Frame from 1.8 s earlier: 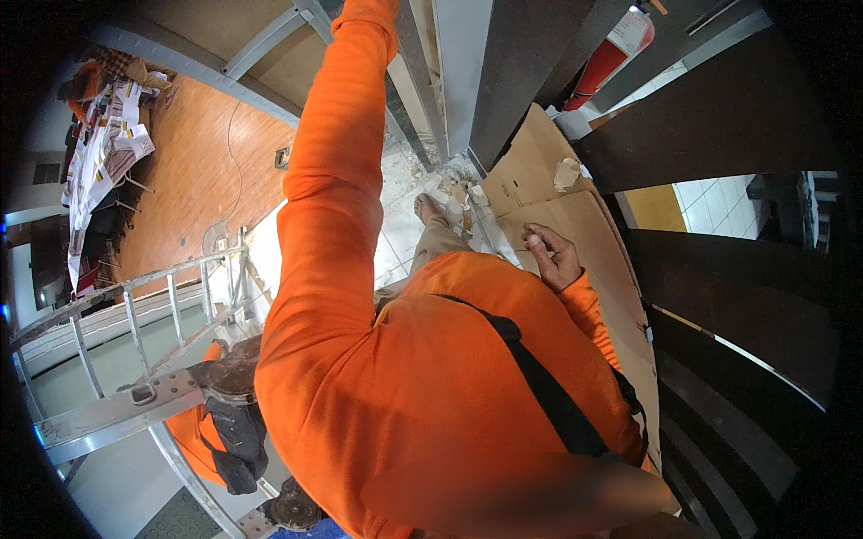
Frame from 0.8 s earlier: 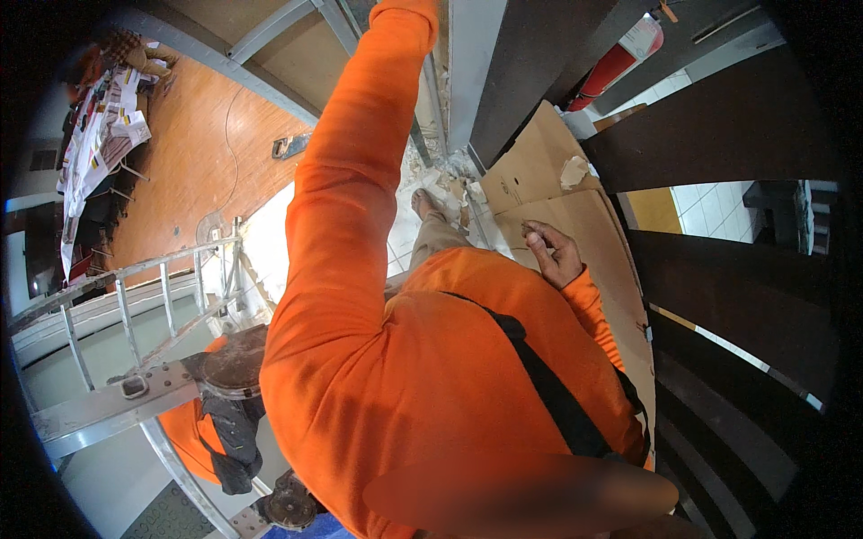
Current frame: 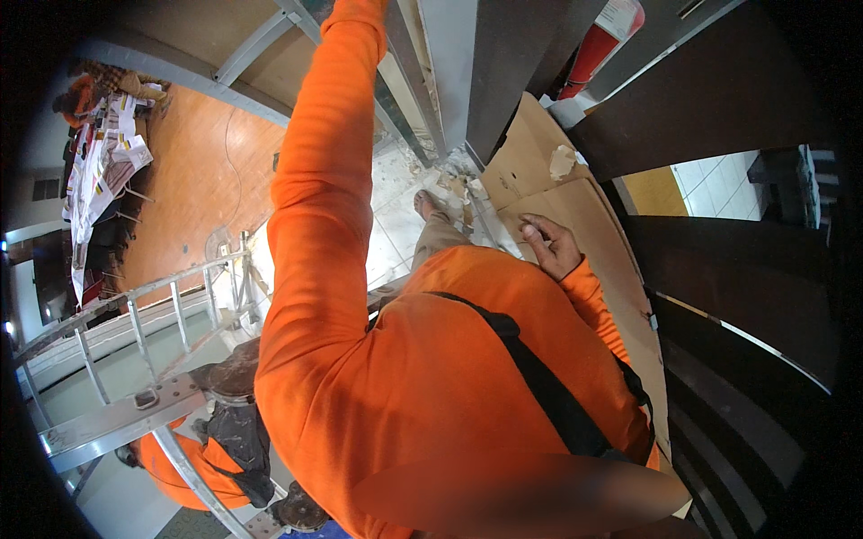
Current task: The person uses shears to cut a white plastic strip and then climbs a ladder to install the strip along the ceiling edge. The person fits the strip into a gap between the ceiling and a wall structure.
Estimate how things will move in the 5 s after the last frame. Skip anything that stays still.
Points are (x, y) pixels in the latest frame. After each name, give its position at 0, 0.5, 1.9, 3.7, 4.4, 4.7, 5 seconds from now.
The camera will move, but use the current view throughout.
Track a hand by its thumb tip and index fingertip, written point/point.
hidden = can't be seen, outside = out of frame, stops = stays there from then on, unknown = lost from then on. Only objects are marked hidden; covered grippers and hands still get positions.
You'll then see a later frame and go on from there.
grey metal stud: (409, 67) (412, 65) (419, 54) hidden hidden hidden hidden
small utility knife: (533, 232) (534, 234) (512, 226) hidden hidden hidden hidden
right hand: (528, 230)/(522, 220) (529, 232)/(523, 223) (506, 222)/(504, 221) (405, 76)/(401, 65) (409, 76)/(406, 65) (412, 79)/(411, 67) (413, 81)/(413, 69)

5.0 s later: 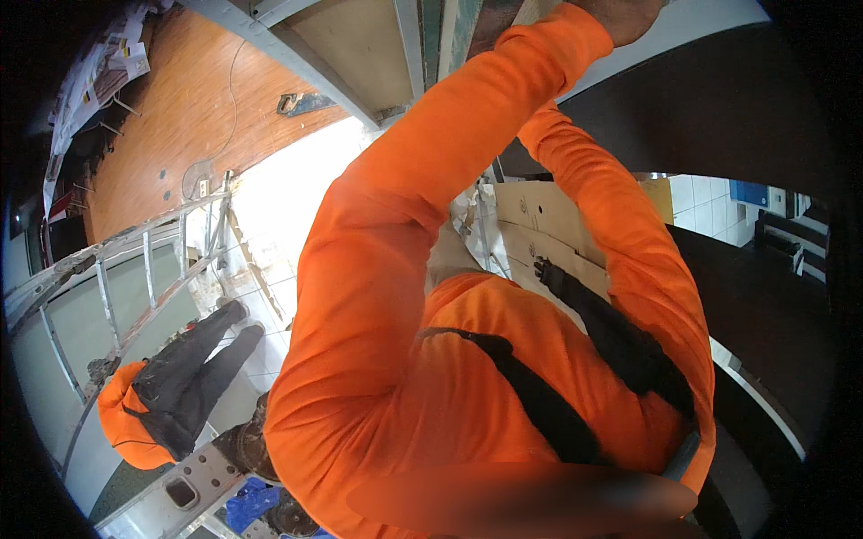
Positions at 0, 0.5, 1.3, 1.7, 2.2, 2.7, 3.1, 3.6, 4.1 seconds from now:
left hand: outside outside (386, 179)/(379, 179) (380, 214)/(379, 222) (368, 216)/(373, 227) (321, 154)/(322, 161) (282, 149)/(290, 141) (291, 163)/(288, 153) (328, 145)/(334, 136)
right hand: (490, 93)/(492, 77) (488, 90)/(490, 75) (532, 117)/(533, 106) (541, 120)/(543, 111) (525, 112)/(529, 105) unknown

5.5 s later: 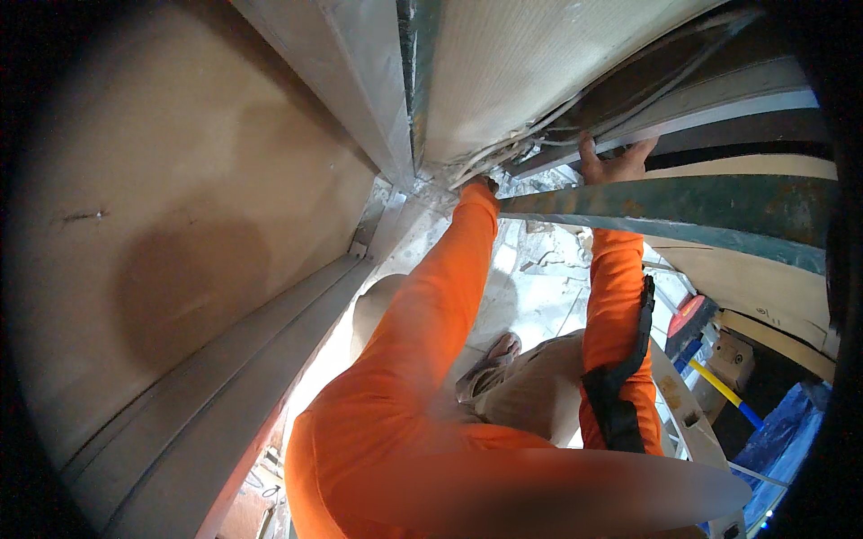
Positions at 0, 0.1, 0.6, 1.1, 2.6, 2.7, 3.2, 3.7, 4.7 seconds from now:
grey metal stud: (681, 110) (682, 111) (682, 110) (679, 114) (672, 29) (672, 29) (672, 29) (672, 29) hidden
left hand: (482, 162)/(478, 168) (483, 162)/(479, 168) (483, 164)/(475, 168) (485, 164)/(474, 167) (450, 207)/(443, 184) (428, 211)/(421, 195) (548, 227)/(493, 241) unknown
right hand: (585, 131)/(650, 116) (585, 133)/(649, 116) (578, 132)/(647, 112) (550, 156)/(600, 131) (534, 177)/(555, 154) (532, 177)/(552, 155) (600, 199)/(608, 195) (812, 175)/(790, 153) unknown

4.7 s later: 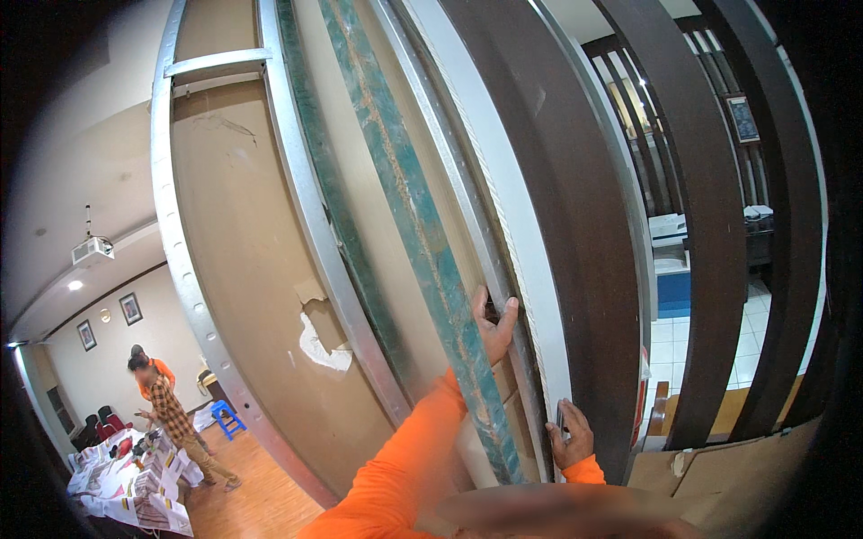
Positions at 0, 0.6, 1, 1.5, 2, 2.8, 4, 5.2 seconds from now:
grey metal stud: (465, 209) (434, 208) (449, 210) (453, 211) (476, 220) (525, 339) (526, 405) (541, 402)
small utility knife: (562, 418) (557, 421) (557, 421) (559, 420) (560, 421) (568, 424) outside (568, 490)
left hand: (511, 300)/(504, 290) (487, 299)/(480, 296) (489, 312)/(480, 296) (489, 307)/(484, 323) (511, 299)/(509, 304) (552, 302)/(528, 299) (491, 311)/(487, 304) (549, 323)/(538, 303)
right hand: (550, 428)/(562, 404) (547, 428)/(558, 406) (548, 428)/(559, 407) (549, 428)/(558, 407) (551, 427)/(558, 408) (551, 436)/(571, 406) outside (555, 503)/(574, 466)

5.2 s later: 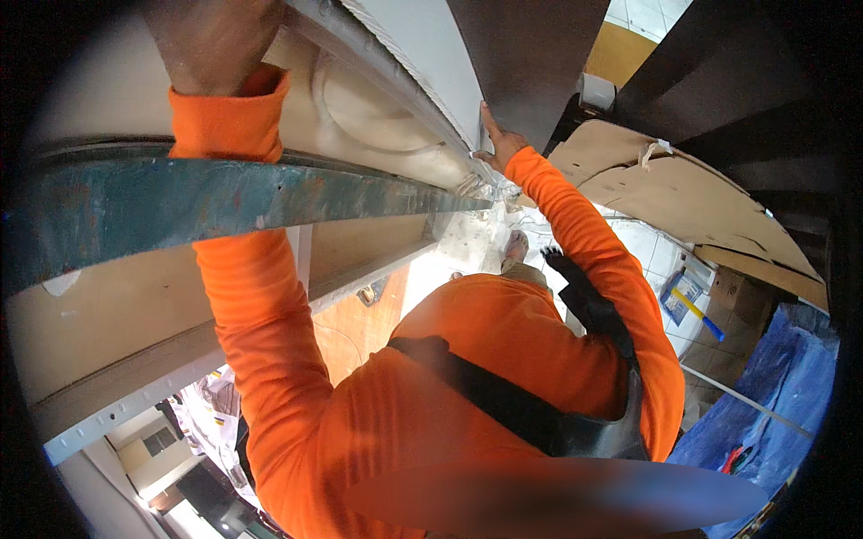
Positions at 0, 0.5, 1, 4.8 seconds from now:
grey metal stud: (384, 81) (398, 80) (422, 76) outside
right hand: (475, 156)/(485, 104) (460, 161)/(481, 101) (436, 163)/(424, 155) (431, 138)/(438, 136)

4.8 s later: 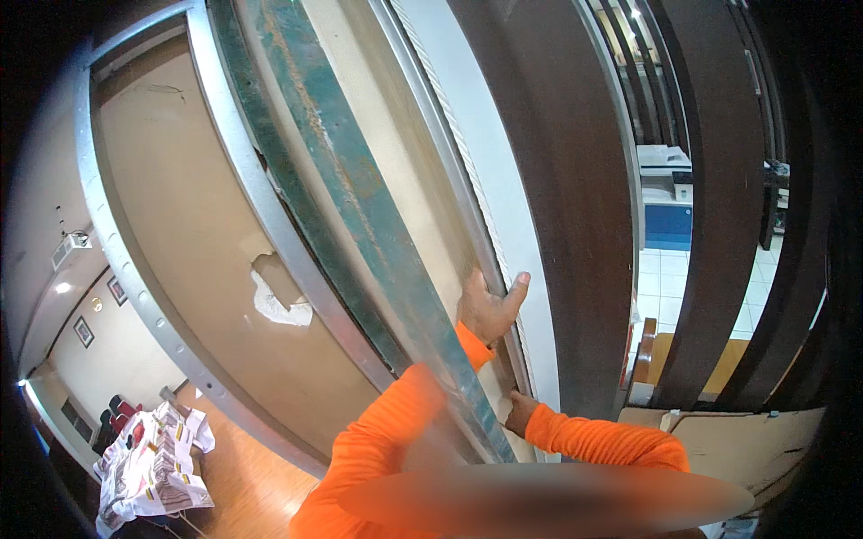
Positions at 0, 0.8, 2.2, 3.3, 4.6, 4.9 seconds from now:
grey metal stud: (472, 222) (481, 206) hidden (517, 455) stops
left hand: (524, 290)/(501, 279) (520, 297)/(492, 282) outside outside outside outside
right hand: (518, 437)/(523, 436) (527, 466)/(521, 456) outside outside outside outside

